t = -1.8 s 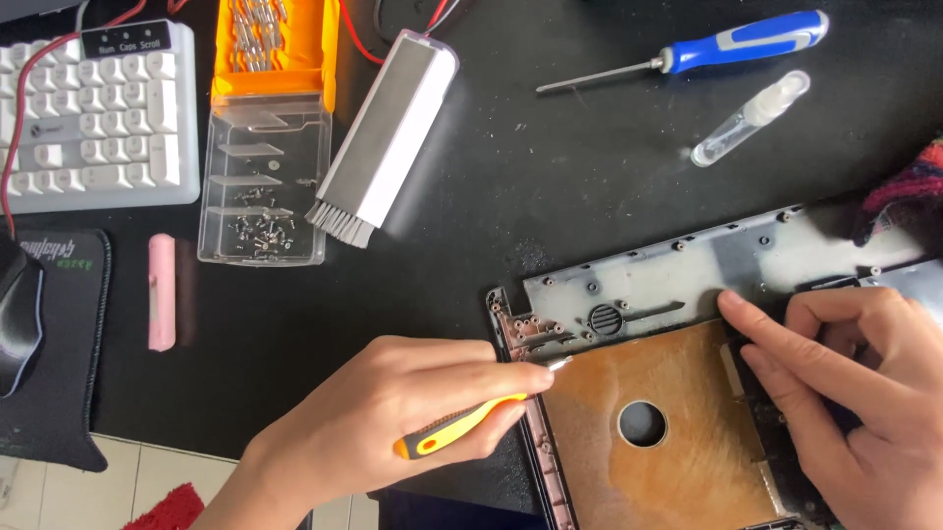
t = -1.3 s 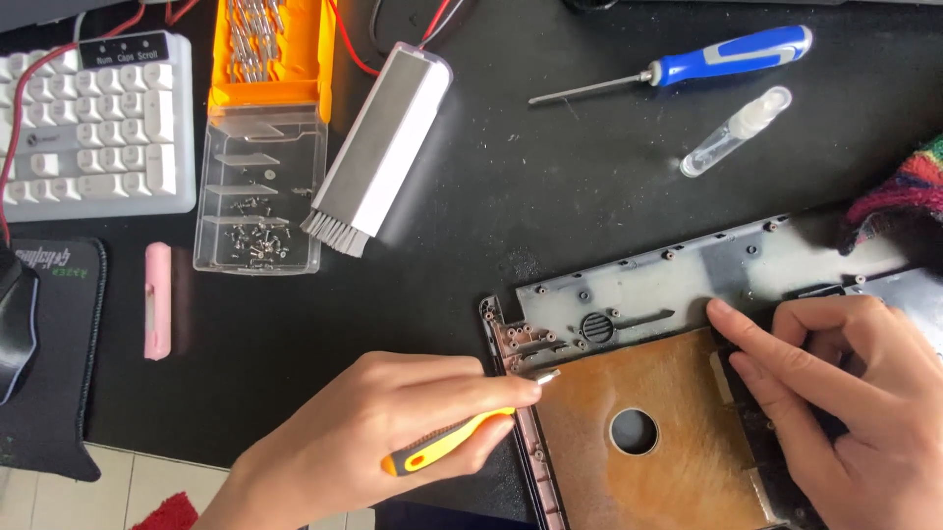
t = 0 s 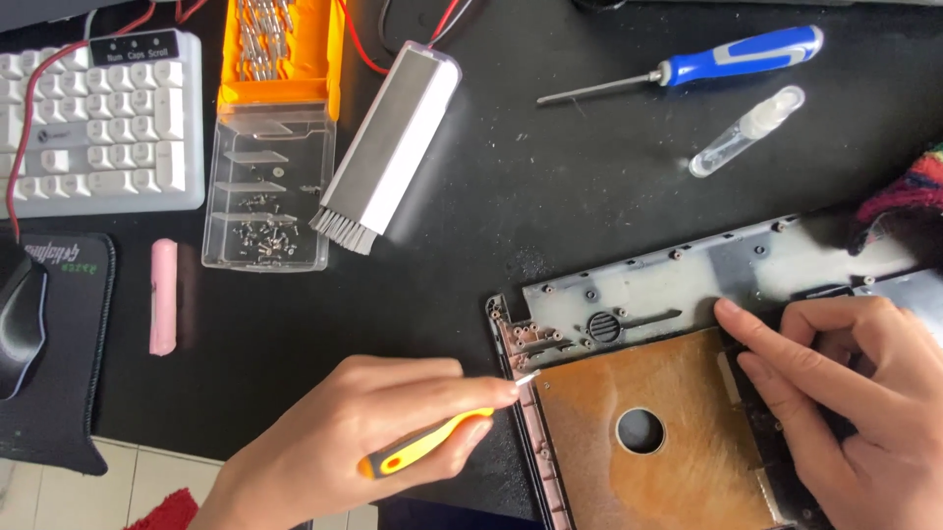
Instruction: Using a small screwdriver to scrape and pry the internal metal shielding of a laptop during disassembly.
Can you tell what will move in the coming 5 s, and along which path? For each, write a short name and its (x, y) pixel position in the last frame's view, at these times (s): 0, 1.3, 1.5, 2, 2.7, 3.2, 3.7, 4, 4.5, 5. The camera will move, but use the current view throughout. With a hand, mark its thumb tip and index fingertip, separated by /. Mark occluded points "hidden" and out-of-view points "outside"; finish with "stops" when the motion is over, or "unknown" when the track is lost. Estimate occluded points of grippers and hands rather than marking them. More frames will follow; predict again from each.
yellow and black screwdriver: (436, 434) (433, 439) (447, 448) (555, 490) (546, 481) (559, 486) (558, 483) (553, 487) (561, 496) (565, 487)
left hand: (487, 434)/(520, 397) (476, 433)/(510, 397) (494, 446)/(522, 408) (555, 465)/(545, 416) (546, 440)/(545, 407) (555, 458)/(553, 415) (552, 447)/(553, 410) (549, 447)/(552, 412) (557, 461)/(553, 418) (562, 452)/(559, 413)

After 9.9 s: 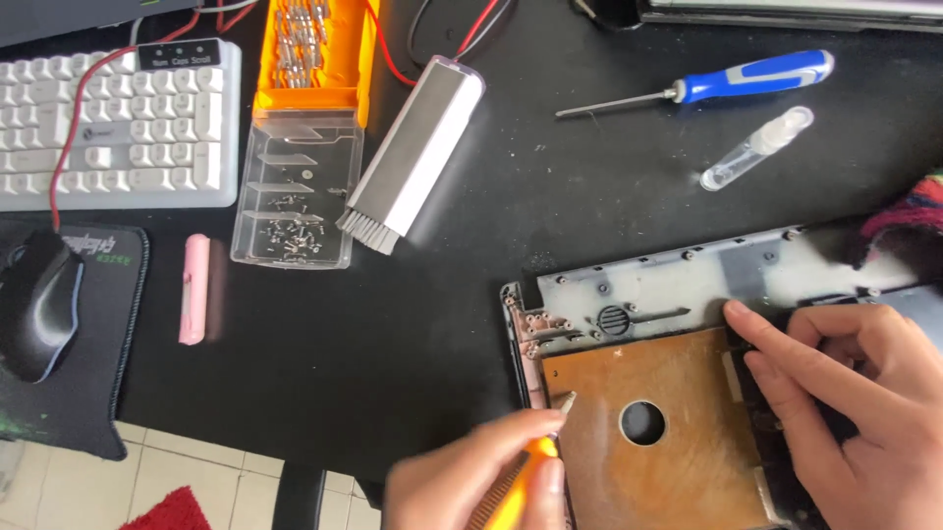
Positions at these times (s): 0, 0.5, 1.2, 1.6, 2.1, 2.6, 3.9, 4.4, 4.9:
yellow and black screwdriver: (522, 477) (486, 450) (524, 473) (528, 477) (522, 480) (527, 478) (534, 483) (537, 483) (543, 485)
left hand: (547, 443)/(560, 426) (531, 426)/(554, 436) (561, 435)/(559, 463) (566, 430)/(563, 458) (557, 429)/(564, 459) (562, 431)/(569, 458) (571, 436)/(577, 463) (567, 435)/(573, 461) (577, 437)/(578, 459)

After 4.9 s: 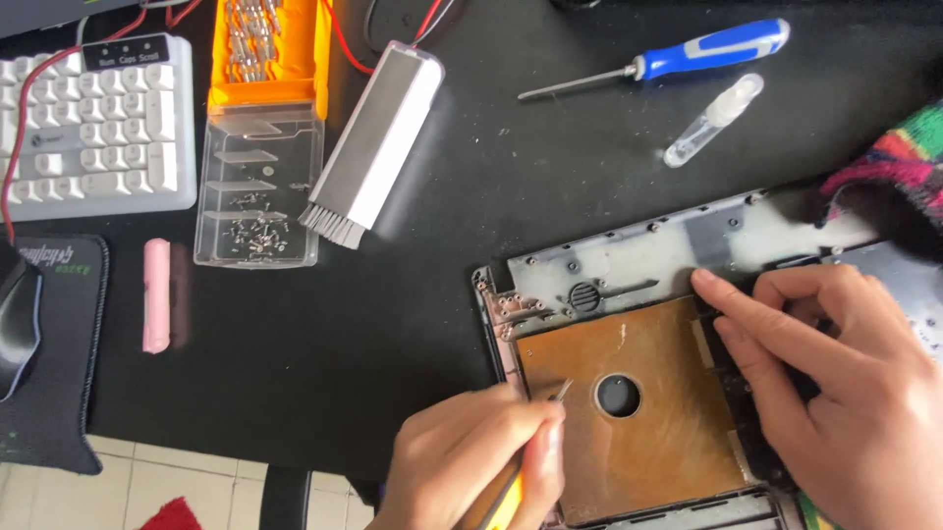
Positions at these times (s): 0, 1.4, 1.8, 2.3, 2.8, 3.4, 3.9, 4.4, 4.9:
yellow and black screwdriver: (516, 468) (494, 458) (470, 466) (505, 487) (502, 458) (500, 450) (513, 454) (509, 460) (498, 465)
left hand: (547, 418)/(551, 441) (522, 411)/(546, 432) (496, 428)/(535, 432) (539, 514)/(543, 484) (533, 439)/(554, 440) (517, 432)/(542, 412) (539, 421)/(547, 410) (529, 428)/(541, 420) (526, 429)/(539, 414)

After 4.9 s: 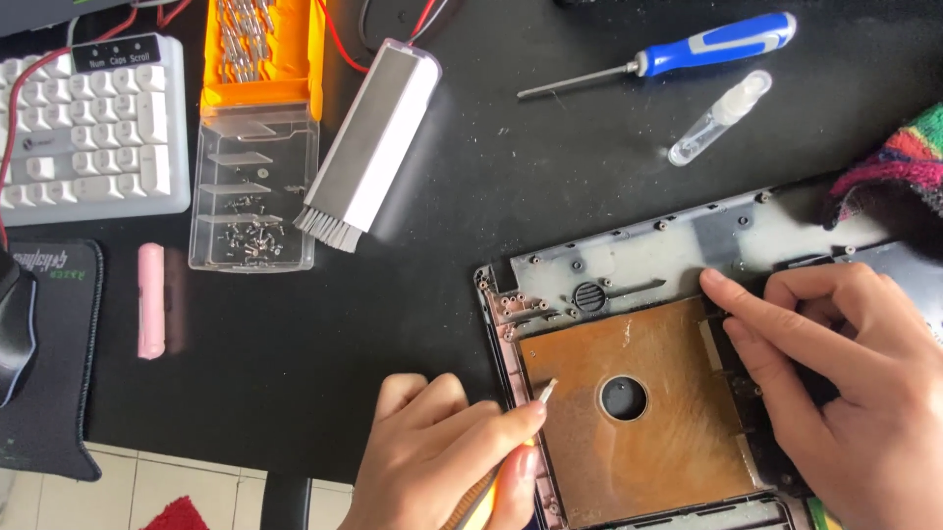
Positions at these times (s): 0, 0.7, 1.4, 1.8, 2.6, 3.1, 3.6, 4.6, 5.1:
yellow and black screwdriver: (498, 471) (502, 462) (507, 487) (502, 483) (510, 469) (494, 478) (501, 472) (468, 457) (446, 446)
left hand: (526, 434)/(540, 418) (536, 421)/(548, 414) (532, 446)/(545, 438) (527, 437)/(541, 435) (531, 421)/(543, 416) (517, 435)/(536, 431) (516, 425)/(536, 418) (489, 413)/(515, 388) (468, 400)/(492, 374)
right hand: (738, 312)/(718, 271) (742, 311)/(716, 274) (747, 310)/(717, 268) (741, 312)/(714, 273) (744, 311)/(718, 272) (742, 311)/(715, 271) (741, 309)/(716, 271) (730, 310)/(727, 266) (716, 333)/(729, 290)

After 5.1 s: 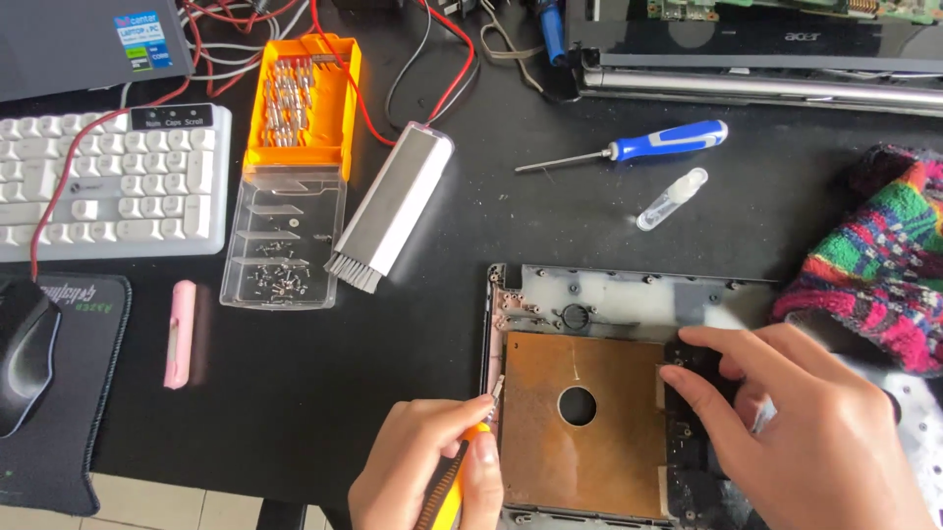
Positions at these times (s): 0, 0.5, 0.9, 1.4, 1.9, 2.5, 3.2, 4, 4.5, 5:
yellow and black screwdriver: (460, 471) (501, 472) (505, 463) (506, 458) (507, 465) (509, 459) (506, 471) (497, 461) (493, 467) (493, 459)
left hand: (480, 429)/(498, 408) (502, 436)/(513, 418) (509, 425)/(516, 414) (509, 421)/(521, 411) (509, 425)/(521, 417) (515, 417)/(525, 412) (510, 429)/(524, 415) (501, 419)/(517, 402) stops
right hand: (680, 377)/(689, 340) (679, 318)/(659, 269) (673, 303)/(654, 267) (679, 295)/(651, 265) (679, 292)/(648, 268) (679, 292)/(648, 269) (656, 313)/(650, 270) stops

